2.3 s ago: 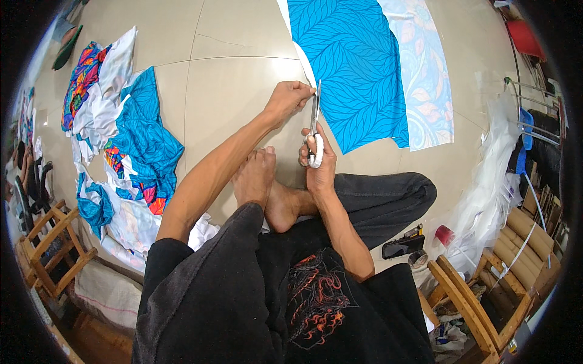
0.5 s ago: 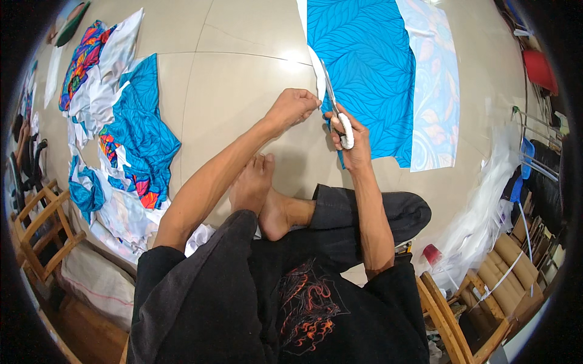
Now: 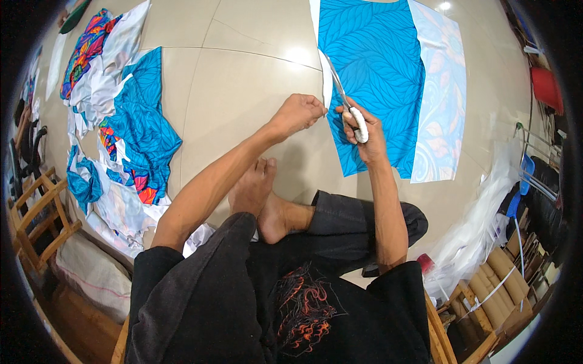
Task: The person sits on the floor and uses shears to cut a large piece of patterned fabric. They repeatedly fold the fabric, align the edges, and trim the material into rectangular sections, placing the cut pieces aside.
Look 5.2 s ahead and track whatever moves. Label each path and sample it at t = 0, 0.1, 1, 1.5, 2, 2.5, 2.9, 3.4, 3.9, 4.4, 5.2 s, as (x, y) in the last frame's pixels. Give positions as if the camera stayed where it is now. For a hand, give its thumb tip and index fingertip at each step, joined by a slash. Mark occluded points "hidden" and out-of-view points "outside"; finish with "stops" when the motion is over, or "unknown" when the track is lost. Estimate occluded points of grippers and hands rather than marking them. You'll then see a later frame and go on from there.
metal shears with white-wrapped handle: (347, 104) (349, 103) (354, 87) (362, 94) (361, 150) (310, 110) (313, 111) (317, 108) (311, 93) (310, 78) (312, 56)
turquoise leaf-print fabric panel: (387, 89) (388, 89) (388, 82) (388, 87) (388, 87) (384, 91) (382, 87) (382, 87) (381, 83) stops
curved white fabric strip: (326, 80) (327, 79) (323, 78) (266, 134) hidden hidden hidden hidden hidden hidden hidden
tapered white fabric strip: (315, 16) (315, 16) (315, 16) (315, 16) (315, 16) (303, 26) stops
left hand: (327, 111)/(323, 114) (327, 112)/(323, 114) (329, 113)/(324, 118) (255, 149)/(248, 149) (224, 164)/(221, 158) (308, 63)/(306, 69) (308, 61)/(306, 67) (308, 61)/(306, 67) (307, 62)/(307, 67) (293, 60)/(290, 61) (295, 62)/(289, 63)
right hand: (347, 115)/(345, 98) (349, 114)/(346, 97) (357, 97)/(351, 82) (365, 108)/(363, 86) (351, 164)/(362, 142) (310, 122)/(314, 105) (311, 121)/(315, 104) (313, 118)/(318, 101) (306, 103)/(312, 88) (304, 87)/(313, 74) (306, 62)/(314, 54)

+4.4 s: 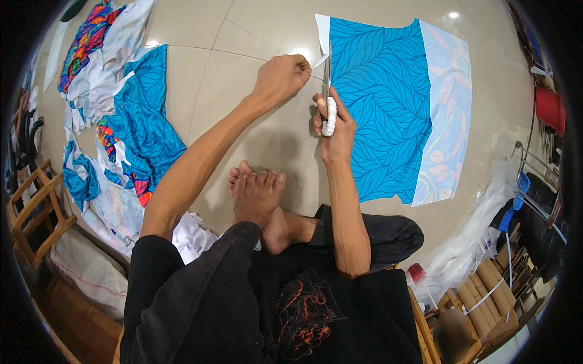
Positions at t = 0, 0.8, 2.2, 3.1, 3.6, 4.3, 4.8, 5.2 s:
metal shears with white-wrapped handle: (327, 96) (330, 71) (382, 109) (417, 159) (414, 199) stops
turquoise leaf-print fabric panel: (398, 109) (399, 108) (361, 110) (76, 186) stops
turquoise fabric panel with bright flowers: (142, 121) (142, 121) (142, 121) (140, 119) (35, 143) (242, 94) (332, 22) (330, 27)
left hand: (308, 71)/(304, 72) (310, 74)/(303, 74) (236, 191)/(228, 159) (116, 152)/(100, 147) unknown
right hand: (319, 102)/(327, 87) (323, 77)/(330, 67) (380, 118)/(390, 104) (414, 161)/(427, 150) (313, 154)/(337, 114) (369, 117)/(354, 94) (358, 133)/(389, 124) (318, 116)/(316, 117)

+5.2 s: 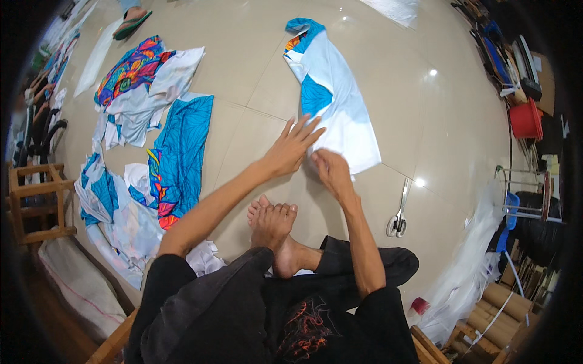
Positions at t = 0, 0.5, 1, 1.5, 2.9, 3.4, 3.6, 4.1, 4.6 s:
turquoise fabric panel with bright flowers: (328, 96) (313, 164) (337, 122) (349, 118) (320, 111) (302, 103) (303, 125) (311, 110) (317, 95)
wide white fabric offcut: hidden hidden (418, 150) (437, 166) (480, 179) (420, 121) (415, 142) (406, 132) (400, 107)
left hand: (300, 155)/(319, 135) (239, 114)/(245, 101) (257, 145)/(239, 122) (226, 114)/(231, 117) (136, 98)/(142, 92) (170, 128)/(174, 124) (155, 136)/(160, 128) (176, 99)/(182, 91) (200, 68)/(203, 65)
right hand: (321, 158)/(319, 160) (476, 160)/(471, 150) (367, 198)/(392, 201) (396, 222)/(397, 220) (445, 215)/(445, 207) (406, 202)/(404, 196) (411, 209)/(409, 203) (403, 153)/(402, 155) (407, 135)/(407, 135)

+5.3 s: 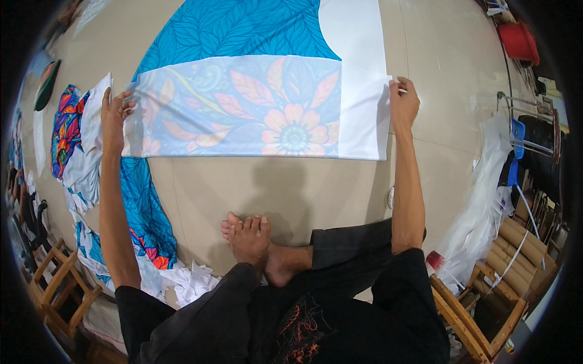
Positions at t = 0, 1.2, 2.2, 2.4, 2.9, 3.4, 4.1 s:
metal shears with white-wrapped handle: (391, 197) (387, 205) (339, 203) (341, 203) (341, 190) (342, 178) (345, 153)
turquoise fabric panel with bright flowers: (255, 73) (244, 79) stops
left hand: (123, 93)/(121, 84) (312, 191)/(309, 160) stops
right hand: (395, 84)/(399, 83) (380, 207)/(396, 188) (332, 203)/(337, 184) (334, 202)/(338, 184) (332, 191)/(337, 174) (333, 178)/(337, 162) (336, 157)/(339, 142)

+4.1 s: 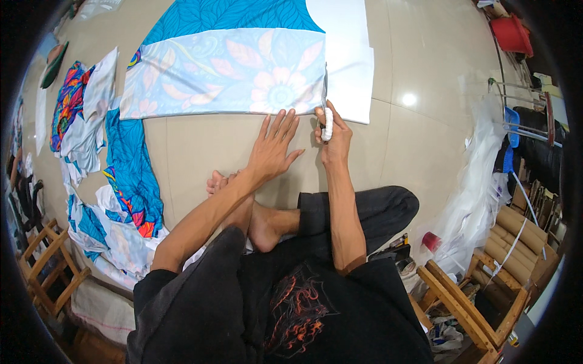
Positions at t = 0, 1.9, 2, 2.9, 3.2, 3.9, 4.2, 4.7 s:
metal shears with white-wrapped handle: (326, 103) (335, 68) (339, 68) (350, 54) (344, 49) (323, 40) (318, 29) (314, 19)
right hand: (320, 113)/(323, 103) (340, 75)/(335, 68) (346, 74)/(338, 68) (354, 60)/(349, 52) (346, 57)/(341, 47) (324, 50)/(322, 40) (319, 33)/(317, 30) (312, 25)/(313, 18)

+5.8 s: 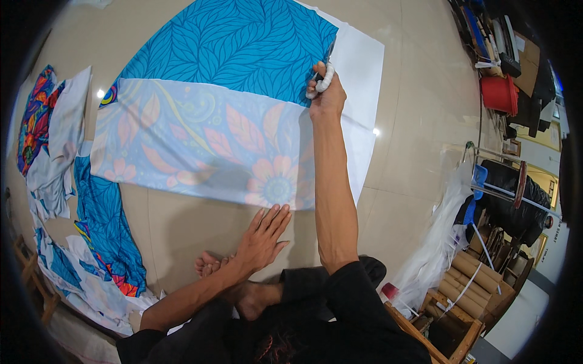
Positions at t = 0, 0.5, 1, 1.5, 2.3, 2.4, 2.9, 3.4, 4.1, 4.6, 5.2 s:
metal shears with white-wrapped handle: (327, 66) (332, 56) (346, 42) (356, 49) (381, 97) (379, 154) (357, 272) (322, 219) (416, 195) (381, 188) (393, 182)
turquoise fabric panel with bright flowers: (219, 96) (219, 96) (219, 96) (219, 96) (219, 96) (219, 96) (219, 96) (219, 96) (219, 96) (335, 141) (342, 146)
wide white fabric offcut: (360, 105) (360, 105) (360, 105) (360, 105) (356, 120) (355, 140) (320, 254) (160, 285) (171, 336) hidden hidden
left hand: (287, 244)/(288, 214) (288, 244)/(289, 215) (287, 245)/(289, 215) (287, 242)/(287, 212) (287, 242)/(289, 212) (287, 241)/(289, 211) (297, 244)/(322, 234) (156, 291)/(152, 278) (208, 243)/(214, 218) (256, 105)/(242, 99) (269, 137)/(253, 144)
right hand: (329, 66)/(318, 65) (334, 54)/(324, 52) (342, 41)/(337, 41) (359, 48)/(353, 50) (377, 109)/(379, 100) (374, 163)/(378, 153) (349, 281)/(358, 264) (315, 234)/(332, 215) (403, 205)/(417, 197) (372, 204)/(387, 192) (385, 197)/(398, 185)

